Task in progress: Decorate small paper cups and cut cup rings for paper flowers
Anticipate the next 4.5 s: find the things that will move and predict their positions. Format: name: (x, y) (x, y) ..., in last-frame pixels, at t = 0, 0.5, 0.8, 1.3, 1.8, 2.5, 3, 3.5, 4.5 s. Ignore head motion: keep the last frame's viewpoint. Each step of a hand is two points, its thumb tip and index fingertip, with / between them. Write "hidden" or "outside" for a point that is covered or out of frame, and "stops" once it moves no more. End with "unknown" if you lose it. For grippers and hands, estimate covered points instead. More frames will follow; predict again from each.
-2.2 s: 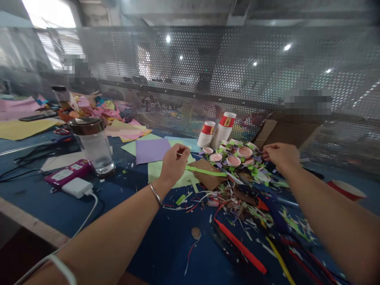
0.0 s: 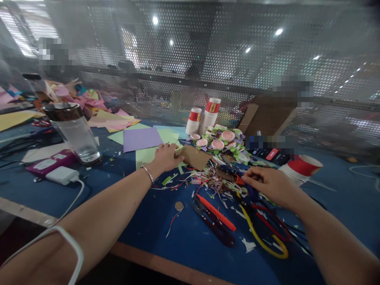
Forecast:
large brown cardboard piece: (195, 157) (192, 150) (189, 146) (208, 156) (216, 149) (214, 156) (172, 135) (174, 148) (170, 146)
right hand: (242, 176)/(246, 183) (241, 178)/(245, 183) (241, 177)/(244, 182) (230, 171)/(231, 175) (242, 168)/(240, 166) (245, 168)/(240, 163) (242, 181)/(247, 177) (253, 175)/(259, 173) (250, 170)/(262, 172)

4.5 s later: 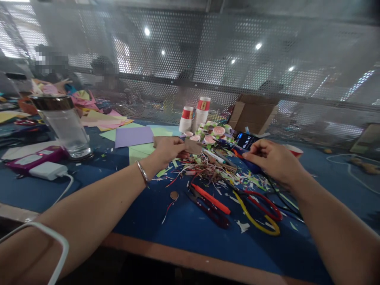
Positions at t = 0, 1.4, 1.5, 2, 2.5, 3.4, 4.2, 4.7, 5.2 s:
yellow and red handled scissors: (245, 197) (245, 197) (245, 197) (245, 197) (244, 158) (223, 163) (225, 170) (226, 171) (226, 175)
small brown cardboard piece, trimmed round: (192, 146) (192, 143) (191, 144) (192, 140) (194, 137) (194, 135) (206, 144) (207, 147) (208, 148)
left hand: (188, 147)/(188, 149) (188, 148)/(189, 146) (188, 149)/(189, 146) (189, 148)/(188, 147) (192, 145)/(188, 143) (196, 141)/(190, 138) (212, 151)/(202, 148) (216, 151)/(207, 152) (210, 144)/(206, 155)
right hand: (239, 155)/(250, 157) (224, 182)/(230, 188) (227, 182)/(232, 187) (249, 204)/(242, 195) (235, 159)/(234, 155) (220, 167)/(215, 163) (210, 167)/(207, 168) (210, 168)/(208, 173) (209, 174)/(212, 177)

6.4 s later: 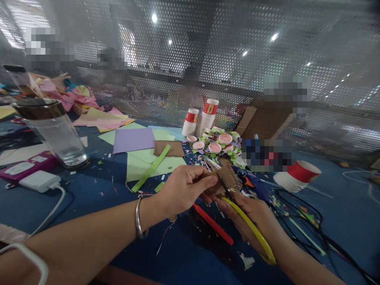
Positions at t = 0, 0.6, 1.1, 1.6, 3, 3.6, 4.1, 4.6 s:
small brown cardboard piece, trimmed round: (217, 182) (218, 185) (219, 189) (218, 195) (215, 198) (215, 195) (214, 198) (216, 200)
left hand: (223, 180)/(215, 191) (226, 182)/(212, 193) (227, 185)/(212, 195) (230, 195)/(213, 199) (226, 200)/(212, 203) (220, 194)/(213, 200) (225, 200)/(212, 202) (225, 197)/(213, 201)
right hand: (216, 200)/(216, 207) (215, 202)/(223, 215) (216, 202)/(221, 216) unknown

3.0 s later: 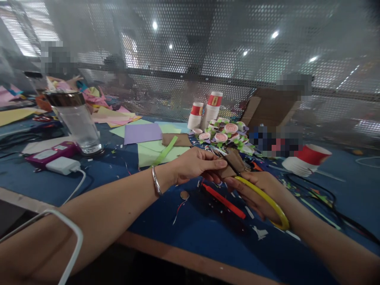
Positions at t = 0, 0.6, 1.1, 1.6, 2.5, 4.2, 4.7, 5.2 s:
yellow and red handled scissors: (246, 183) (246, 180) (246, 182) (246, 177) (249, 171) (250, 177) stops
small brown cardboard piece, trimmed round: (227, 168) (226, 168) (226, 169) (228, 170) (218, 150) (226, 161) stops
left hand: (238, 167)/(224, 173) (231, 166)/(224, 172) (236, 169)/(224, 173) (236, 165)/(225, 171) (223, 148)/(213, 147) (231, 162)/(219, 159) (231, 161)/(221, 159) (237, 164)/(225, 162)
right hand: (222, 179)/(231, 195) (223, 179)/(232, 195) (221, 181)/(229, 191) (226, 175)/(234, 186) (239, 177)/(231, 177) (229, 175)/(234, 185) (229, 175)/(233, 185) (229, 175)/(230, 184)

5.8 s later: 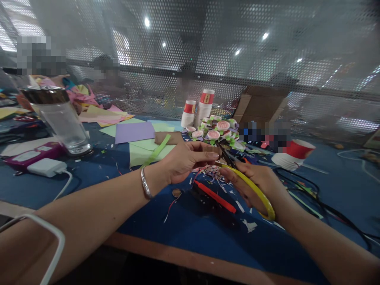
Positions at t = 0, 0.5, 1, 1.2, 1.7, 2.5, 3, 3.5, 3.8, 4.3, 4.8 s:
yellow and red handled scissors: (236, 171) (239, 167) (241, 164) (243, 170) (242, 174) (241, 168) (238, 169) (240, 177) (240, 176) (243, 167) (240, 169)
small brown cardboard piece, trimmed round: (214, 154) (205, 144) (206, 141) (206, 143) (217, 158) (211, 148) (211, 150) (215, 160) (214, 160) (195, 145) (180, 170)
left hand: (221, 156)/(214, 154) (214, 146)/(211, 151) (216, 145)/(213, 150) (216, 145)/(211, 152) (227, 160)/(227, 164) (222, 151)/(214, 154) (220, 151)/(216, 156) (224, 163)/(220, 168) (226, 163)/(216, 170) (202, 145)/(199, 148) (185, 169)/(185, 170)
right hand: (218, 170)/(230, 185) (221, 166)/(235, 181) (228, 177)/(224, 173) (229, 177)/(216, 172) (222, 175)/(217, 174) (221, 168)/(238, 182) (222, 181)/(225, 179) (221, 178)/(212, 169) (217, 175)/(218, 180) (224, 161)/(233, 177) (220, 167)/(236, 179)

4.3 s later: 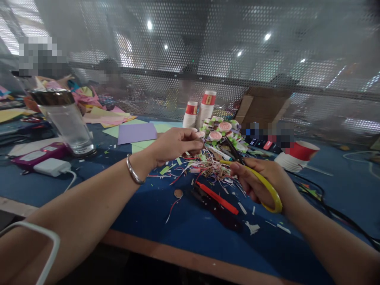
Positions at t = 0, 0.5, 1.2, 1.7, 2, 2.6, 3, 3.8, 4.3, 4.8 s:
yellow and red handled scissors: (245, 168) (243, 170) (241, 170) (239, 170) (240, 170) (254, 167) (257, 164) (242, 172) (247, 175) (248, 174)
small brown cardboard piece, trimmed round: (197, 146) (182, 171) (181, 172) (181, 172) (181, 172) hidden hidden hidden hidden hidden
small brown cardboard offcut: hidden hidden hidden hidden (198, 133) (227, 150) (232, 156) (220, 151) (224, 159) (222, 153)
left hand: (204, 146)/(201, 149) (187, 170)/(187, 171) (195, 155)/(199, 153) (193, 151)/(193, 154) (196, 137)/(196, 139) (220, 161)/(224, 166) (231, 161)/(228, 147) (221, 152)/(208, 149) (226, 160)/(213, 156) (221, 154)/(212, 149)
right hand: (226, 162)/(235, 178) (222, 168)/(238, 181) (221, 166)/(234, 179) (222, 169)/(232, 179) (222, 167)/(238, 180) (238, 150)/(237, 171) (234, 154)/(248, 175) (224, 176)/(217, 167) (224, 170)/(235, 183) (224, 169)/(241, 185)

